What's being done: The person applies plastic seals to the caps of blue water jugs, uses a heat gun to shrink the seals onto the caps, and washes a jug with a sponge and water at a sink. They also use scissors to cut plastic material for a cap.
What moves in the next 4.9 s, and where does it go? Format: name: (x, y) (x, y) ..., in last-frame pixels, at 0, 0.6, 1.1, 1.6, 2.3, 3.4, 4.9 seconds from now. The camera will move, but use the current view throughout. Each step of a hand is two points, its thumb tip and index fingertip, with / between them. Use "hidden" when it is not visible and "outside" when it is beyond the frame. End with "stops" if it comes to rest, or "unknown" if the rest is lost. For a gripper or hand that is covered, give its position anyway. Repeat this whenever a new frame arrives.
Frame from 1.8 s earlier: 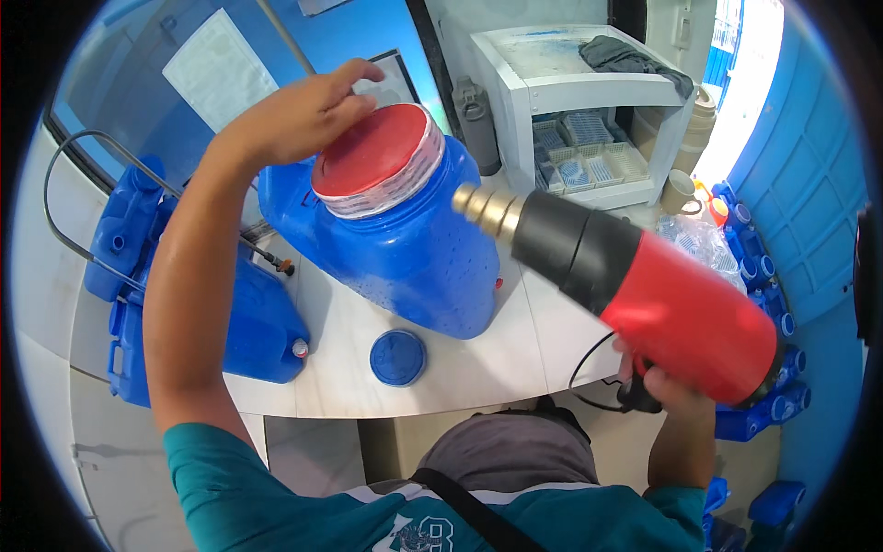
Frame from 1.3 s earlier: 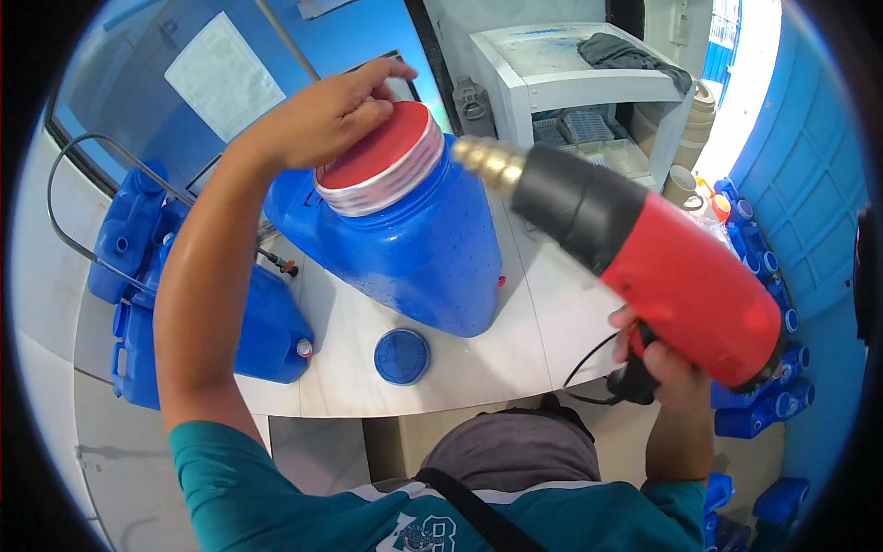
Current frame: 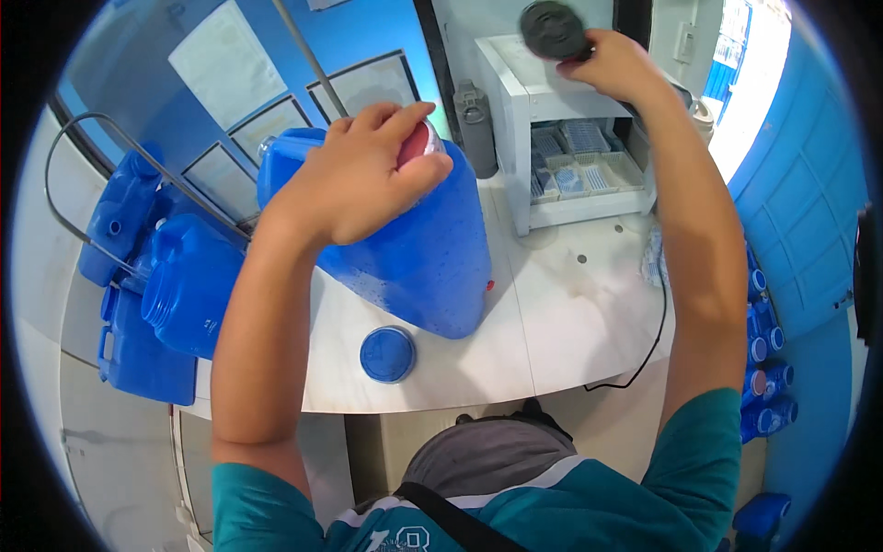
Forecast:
red and black heat gun: (556, 33) (542, 58) stops
blue water jug with red cap: (407, 248) (460, 246) (429, 231) (417, 237) (509, 399) (569, 503) (733, 467)
blue water jug with label and red spigot: hidden (680, 503) (680, 503) (680, 503) (680, 503) (686, 506) (735, 521)
left hand: (432, 169)/(420, 113) (372, 217)/(330, 112) (360, 200)/(341, 88) (295, 169)/(303, 128) (353, 290)/(337, 249) (543, 512)/(541, 495) (596, 482)/(591, 465)
right hand: (566, 72)/(576, 59) (359, 106)/(352, 131) (404, 100)/(384, 116) (485, 257)/(483, 259) (545, 404)/(546, 380) (688, 512)/(692, 518) (716, 535)/(726, 524)

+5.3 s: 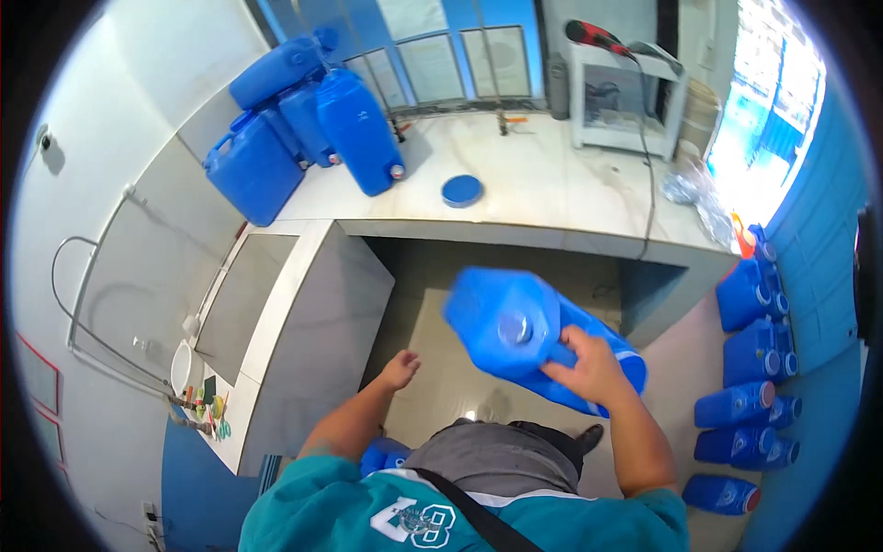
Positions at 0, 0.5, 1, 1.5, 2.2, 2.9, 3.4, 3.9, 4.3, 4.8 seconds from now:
blue water jug with label and red spigot: (535, 335) (269, 242) (264, 217) (312, 239) (294, 236) (245, 232) (245, 232) (244, 226) (251, 234) (233, 232)
blue jug cap with white seal: (625, 377) (300, 232) (282, 145) (339, 152) (302, 175) (255, 200) (257, 215) (227, 176) (251, 182) (203, 193)
yellow and green sponge: (218, 407) (218, 407) (218, 407) (218, 407) (187, 377) (192, 295) (202, 246) (208, 236) (194, 301) (188, 378)
left hand: (412, 359)/(409, 354) (204, 303)/(201, 296) (215, 263)/(204, 259) (191, 364)/(184, 364) (179, 379)/(179, 376) (201, 245)/(203, 247) (204, 243)/(208, 248) (209, 230)/(211, 238) (187, 312)/(193, 322) (196, 265)/(194, 258)
right hand: (542, 364)/(553, 342) (360, 187)/(356, 198) (350, 201)/(350, 211) (385, 204)/(390, 196) (352, 222)/(360, 212) (279, 241)/(283, 231) (270, 238)/(274, 229) (284, 219)/(287, 218) (297, 221)/(302, 218) (303, 226)/(307, 223)

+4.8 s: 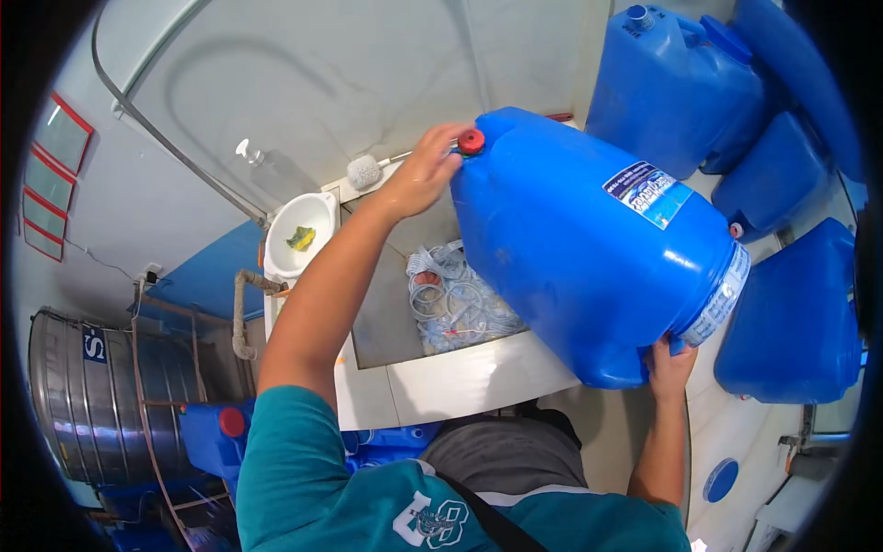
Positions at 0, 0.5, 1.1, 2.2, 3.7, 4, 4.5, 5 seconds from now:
blue water jug with label and red spigot: (593, 246) (622, 262) (645, 286) (531, 241) (484, 274) (464, 280) (460, 269) (450, 267)
blue jug cap with white seal: (719, 295) (772, 306) (783, 319) (540, 163) (417, 261) (393, 292) (368, 380) (384, 382)
left hand: (456, 159)/(460, 135) (527, 219)/(503, 178) (570, 334)/(528, 235) (516, 130)/(511, 142) (415, 289)/(423, 225) (415, 282)/(374, 264) (433, 348)/(397, 296) (432, 251)/(415, 238)
right hand: (655, 338)/(660, 328) (705, 312)/(710, 301) (714, 304)/(716, 292) (563, 220)/(579, 218) (455, 277)/(462, 261) (446, 290)/(447, 274) (419, 279)/(434, 268) (445, 182)/(447, 178)

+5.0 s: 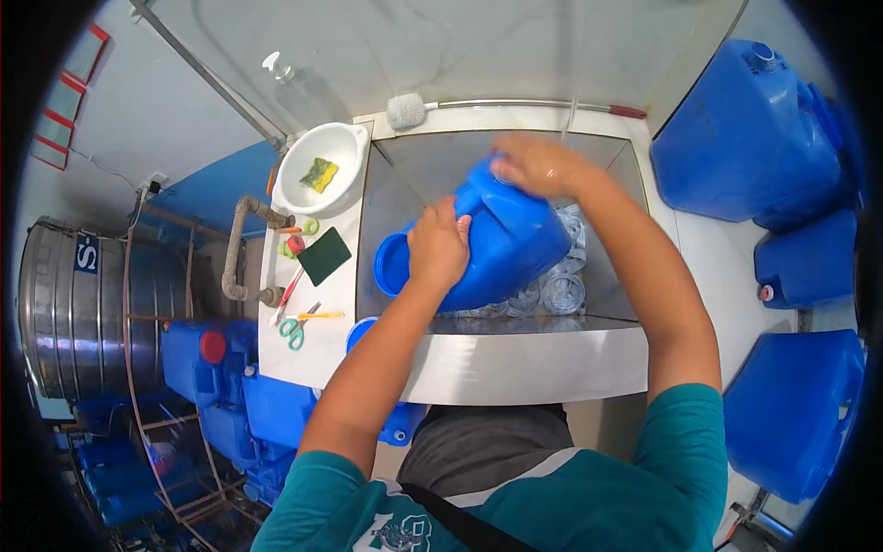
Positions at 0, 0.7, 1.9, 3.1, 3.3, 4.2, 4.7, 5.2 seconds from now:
blue water jug with label and red spigot: (483, 241) (483, 247) (428, 265) (540, 221) (543, 216) (549, 221) (539, 217) (529, 213)
yellow and green sponge: (319, 174) (319, 174) (319, 162) (543, 105) (528, 161) (545, 172) (606, 185) (542, 197)
left hand: (467, 219)/(451, 199) (546, 257)/(533, 226) (479, 300)/(469, 261) (521, 229)/(488, 180) (528, 227)/(483, 162) (544, 232)/(532, 181) (583, 166)/(555, 159) (566, 166)/(551, 152)
right hand: (503, 147)/(504, 142) (459, 154)/(467, 155) (324, 170)/(329, 149) (531, 109)/(540, 104) (532, 165)/(529, 143) (548, 177)/(539, 167) (608, 198)/(609, 177) (528, 275)/(519, 196)

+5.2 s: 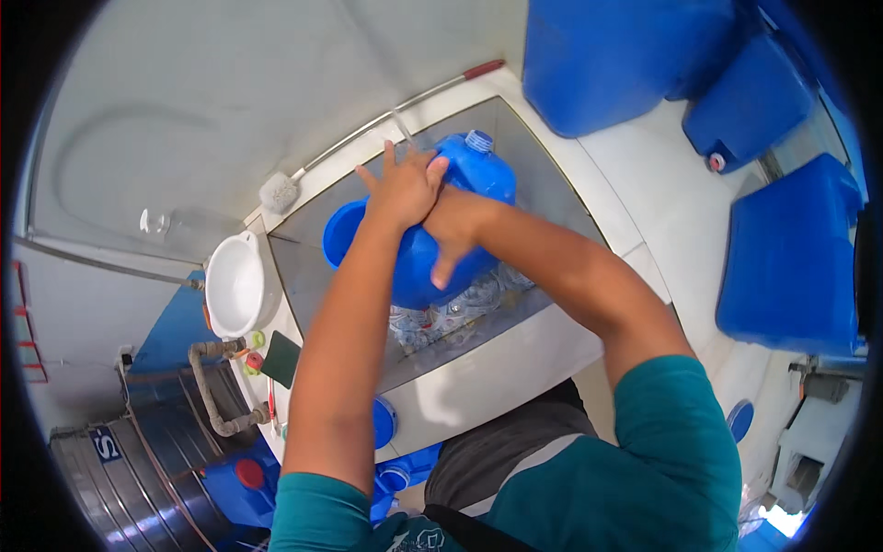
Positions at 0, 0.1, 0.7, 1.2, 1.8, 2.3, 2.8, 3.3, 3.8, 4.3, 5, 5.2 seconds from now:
blue water jug with label and red spigot: (425, 228) (405, 231) (417, 243) (428, 255) (429, 248) (423, 257) (420, 265) (424, 269) (393, 305) (403, 284) (428, 251) (425, 240)
yellow and green sponge: (425, 208) (417, 214) (455, 226) (423, 145) (445, 196) (447, 161) hidden hidden hidden (283, 368) stops
left hand: (432, 165)/(416, 157) (417, 166)/(402, 160) (383, 182)/(359, 179) (386, 192)/(356, 196) (401, 181)/(369, 181) (393, 206)/(364, 196) (407, 203)/(379, 203) (397, 208)/(373, 217) (382, 268)/(365, 265) (364, 257)/(352, 265) (402, 185)/(394, 187) (372, 168)/(366, 162)
right hand: (455, 286)/(409, 216) (461, 289)/(414, 223) (436, 236)/(450, 219) (419, 177)/(425, 141) (446, 212)/(441, 198) (447, 167)/(445, 167) (389, 170)/(393, 154) (381, 177)/(383, 169) (264, 244)/(294, 240) (322, 164)/(324, 162) (415, 145)/(423, 135) (412, 202)/(418, 182)

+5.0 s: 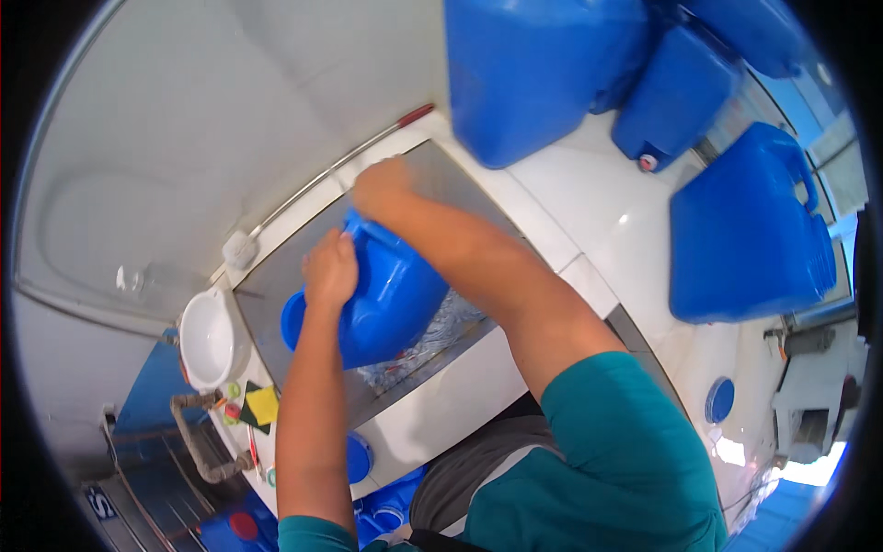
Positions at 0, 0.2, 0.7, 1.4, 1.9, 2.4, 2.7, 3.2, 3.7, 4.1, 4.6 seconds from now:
blue water jug with label and red spigot: (379, 293) (375, 283) (399, 258) (435, 234) (461, 236) (473, 251) (477, 255) (461, 249) (364, 291) (357, 299) (368, 283)
left hand: (348, 234)/(342, 237) (320, 222)/(314, 216) (357, 191)/(362, 198) (341, 187)/(346, 181) (386, 156)/(374, 147) (347, 178)/(341, 163) (345, 177)/(344, 164) (378, 302)/(356, 304) (358, 265)/(327, 240) (340, 269)/(311, 270) (365, 286)/(332, 261)
right hand: (357, 197)/(364, 186) (358, 250)/(363, 230) (391, 255)/(389, 235) (501, 241)/(505, 208) (573, 243)/(562, 217) (597, 276)/(588, 233) (602, 280)/(594, 238) (570, 255)/(560, 222) (349, 223)/(356, 218) (329, 207)/(343, 201) (352, 260)/(354, 233)

